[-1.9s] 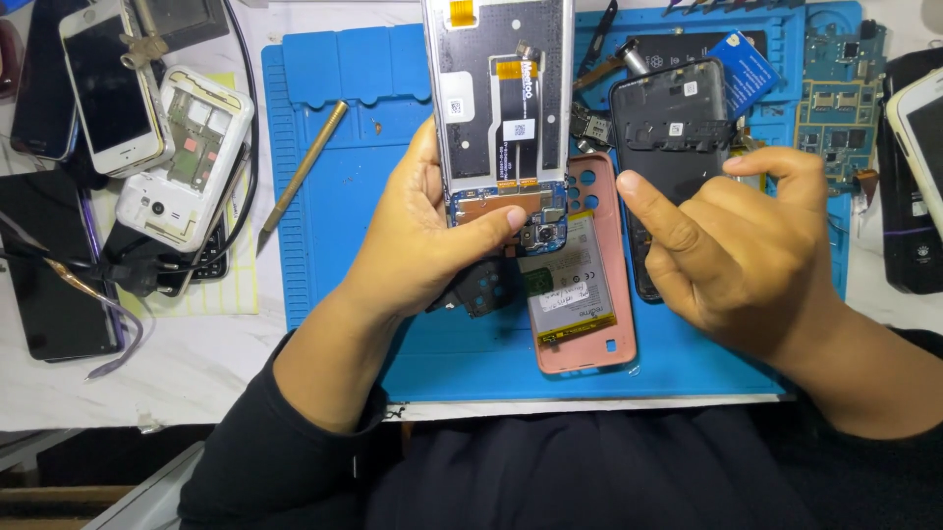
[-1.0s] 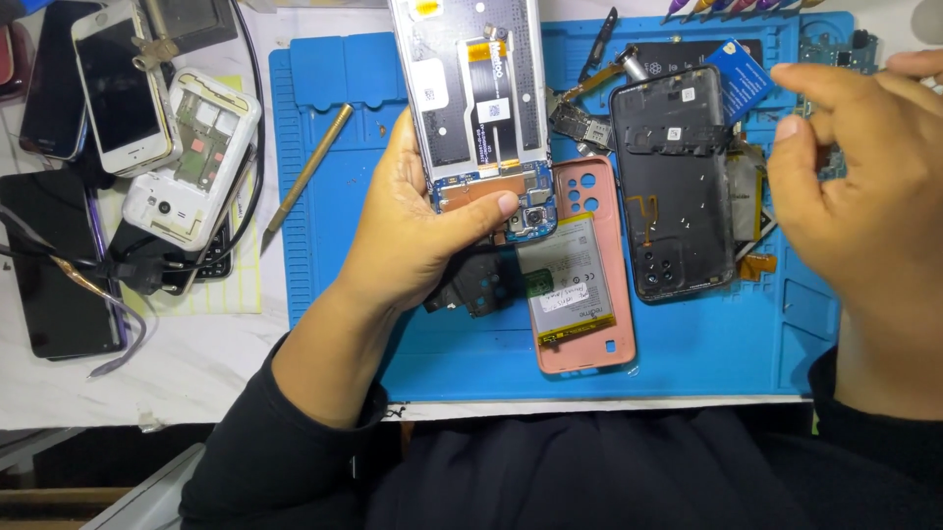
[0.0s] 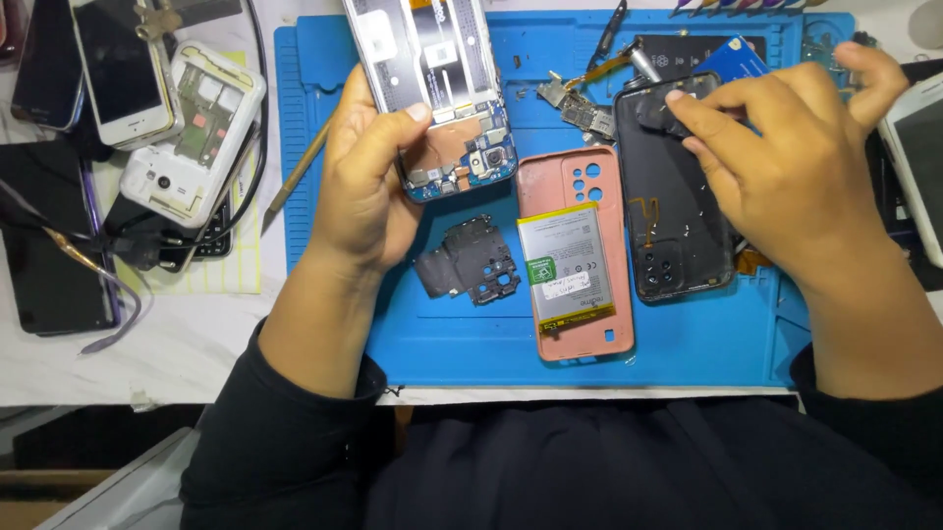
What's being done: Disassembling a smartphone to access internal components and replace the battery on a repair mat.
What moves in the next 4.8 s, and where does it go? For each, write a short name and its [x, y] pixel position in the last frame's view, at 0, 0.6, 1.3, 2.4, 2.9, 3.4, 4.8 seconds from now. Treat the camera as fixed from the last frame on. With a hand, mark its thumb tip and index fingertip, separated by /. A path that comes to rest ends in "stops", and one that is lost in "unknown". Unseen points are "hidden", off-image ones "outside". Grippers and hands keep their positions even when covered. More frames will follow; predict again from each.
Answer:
opened smartphone chassis: [424, 53] [323, 11] outside outside outside outside [392, 37]
black phone back cover: [673, 191] [673, 191] [673, 191] [673, 191] [834, 221] [865, 277] [721, 326]
small black speaker plate with white labels: [666, 115] [663, 121] [681, 124] [681, 124] [861, 144] [893, 208] [736, 185]
left hand: [421, 112]/[420, 52] [326, 61]/[321, 23] [290, 54]/outside [237, 47]/outside [268, 55]/outside [316, 70]/[310, 17] [386, 78]/[383, 32]
right hand: [693, 116]/[682, 102] [703, 138]/[690, 116] [707, 140]/[720, 147] [711, 184]/[738, 102] [892, 190]/outside [926, 254]/outside [658, 319]/[655, 240]

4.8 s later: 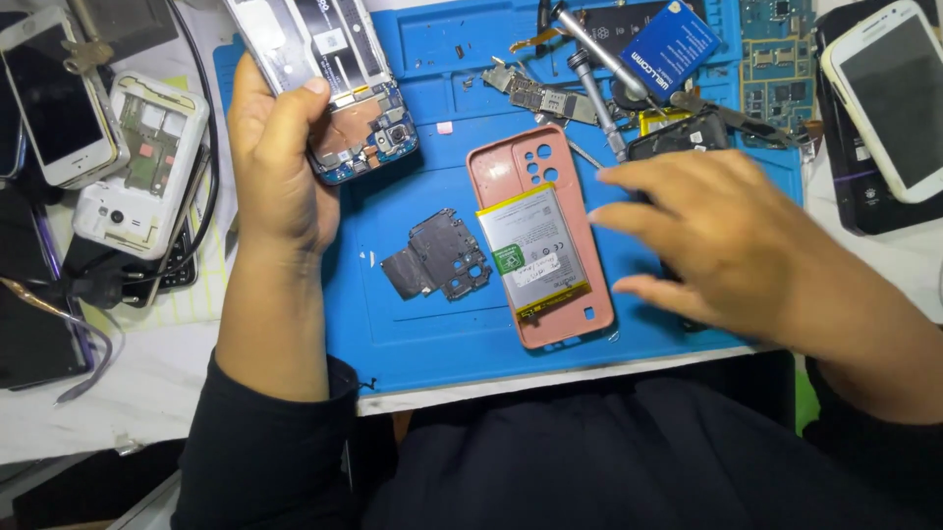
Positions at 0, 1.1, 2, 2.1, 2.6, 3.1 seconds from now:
opened smartphone chassis: [318, 47] [335, 85] [344, 109] [342, 109] [361, 110] [376, 95]
silver battery with yellow edges: [533, 253] [561, 146] [512, 157] [506, 164] stops
left hand: [318, 89]/[309, 44] [312, 88]/[300, 75] [318, 97]/[327, 98] [322, 100]/[328, 100] [328, 102]/[338, 99] [358, 113]/[357, 59]
right hand: [626, 296]/[608, 218] [552, 200]/[591, 140] [568, 245]/[543, 249] [570, 251]/[541, 255] [584, 255]/[537, 264] [577, 259]/[533, 255]

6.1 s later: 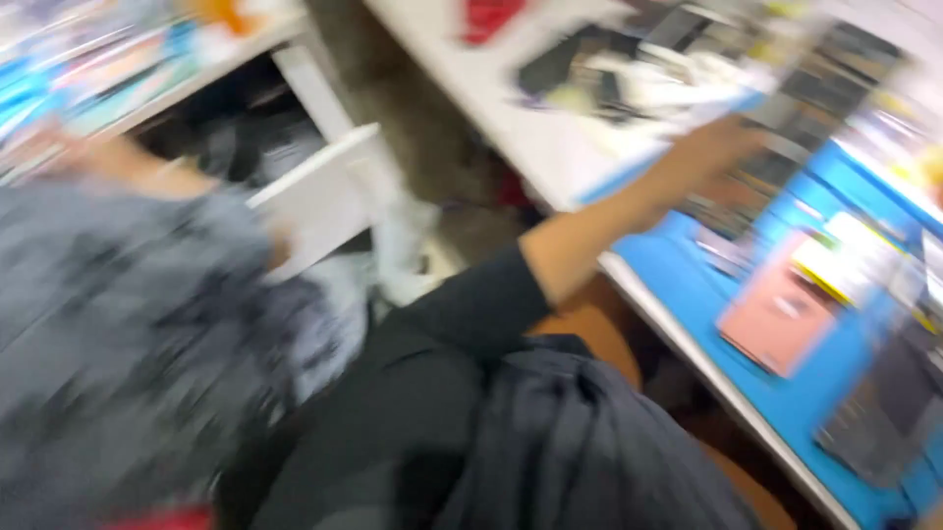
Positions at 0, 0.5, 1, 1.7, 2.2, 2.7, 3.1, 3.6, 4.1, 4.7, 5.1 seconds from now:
opened smartphone chassis: [788, 130] [852, 126] [938, 171] outside outside outside outside outside outside outside outside
black motherboard cover plate: [722, 253] [722, 253] [733, 259] [940, 320] [901, 328] [806, 333] [741, 337] stops
left hand: [774, 184]/[791, 137] [835, 126]/[844, 126] [925, 159]/[936, 173] outside [941, 257]/outside outside [936, 255]/outside outside [932, 296]/outside [937, 283]/outside outside/[942, 231]

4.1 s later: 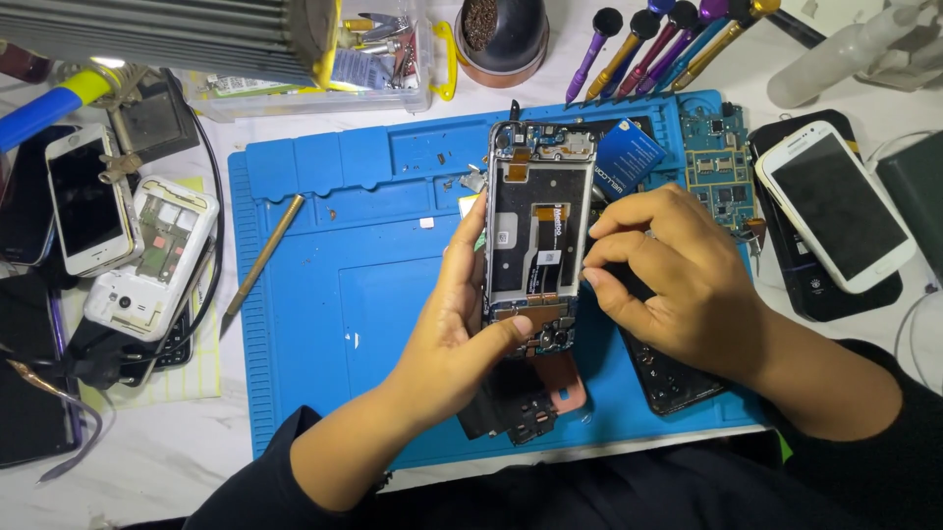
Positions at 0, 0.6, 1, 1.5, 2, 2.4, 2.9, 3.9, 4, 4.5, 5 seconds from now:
opened smartphone chassis: [538, 238] [516, 228] [514, 235] [504, 231] [497, 228] [500, 228] [500, 226] [502, 233] [499, 230] [498, 228] [501, 221]
left hand: [527, 318]/[484, 199] [513, 308]/[461, 189] [514, 315]/[461, 195] [505, 321]/[454, 194] [499, 315]/[449, 191] [501, 316]/[452, 189] [508, 322]/[444, 192] stops
right hand: [589, 265]/[596, 263] [572, 279]/[569, 274] [568, 273]/[577, 269] [554, 301]/[560, 294] [559, 291]/[567, 279] [559, 288]/[560, 280] [561, 284]/[559, 279] [566, 292]/[564, 286] [565, 292]/[562, 286] [565, 285]/[562, 281] [569, 282]/[563, 276]

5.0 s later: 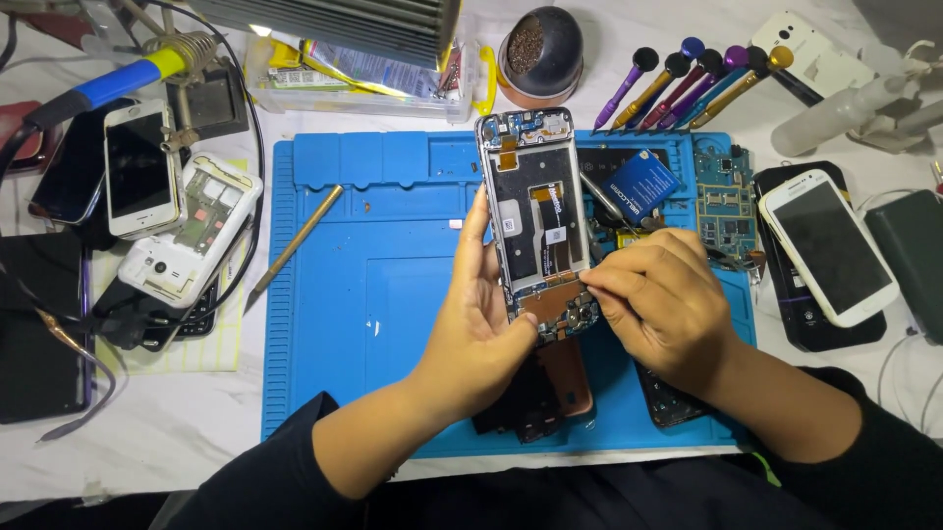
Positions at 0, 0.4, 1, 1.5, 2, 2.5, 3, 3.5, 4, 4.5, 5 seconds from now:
right hand: [594, 281]/[588, 276] [591, 281]/[585, 278] [588, 280]/[590, 279] [605, 272]/[599, 271] [589, 285]/[602, 286] [587, 288]/[600, 291] [616, 276]/[617, 260] [610, 297]/[631, 257] [611, 292]/[622, 246] [598, 296]/[621, 250] [604, 311]/[596, 231]

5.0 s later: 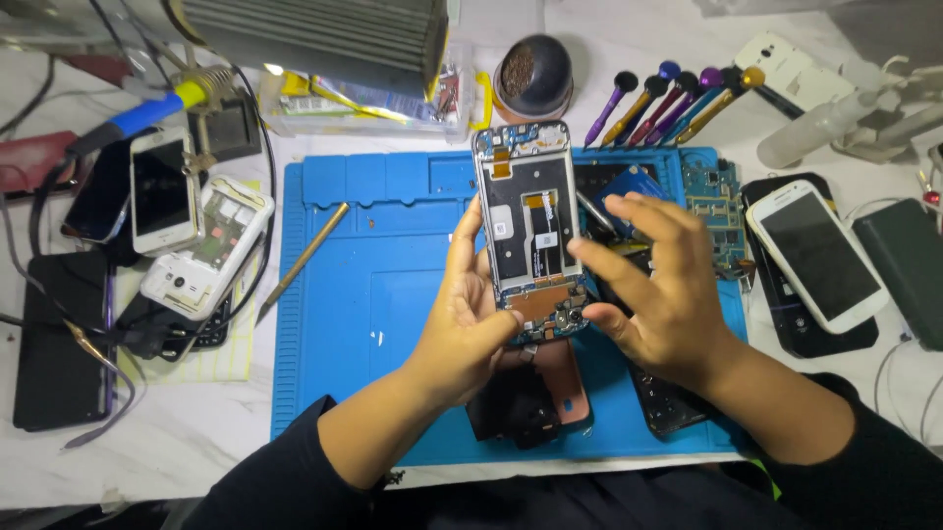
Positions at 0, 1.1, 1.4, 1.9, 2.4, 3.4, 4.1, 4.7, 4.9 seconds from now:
opened smartphone chassis: [530, 231] [529, 230] [531, 229] [530, 235] [538, 243] [531, 245] [541, 247] [552, 258] [556, 264]
left hand: [527, 313]/[482, 197] [527, 313]/[484, 190] [528, 321]/[487, 192] [532, 330]/[487, 185] [541, 337]/[491, 192] [508, 315]/[495, 209] [502, 318]/[500, 220] [506, 327]/[502, 225] [519, 340]/[500, 233]
right hand: [592, 314]/[583, 239] [571, 321]/[563, 243] [565, 327]/[557, 243] [572, 346]/[560, 246] [583, 368]/[572, 253] [589, 409]/[571, 261] [551, 411]/[558, 273] [595, 407]/[616, 300] [691, 311]/[764, 220]

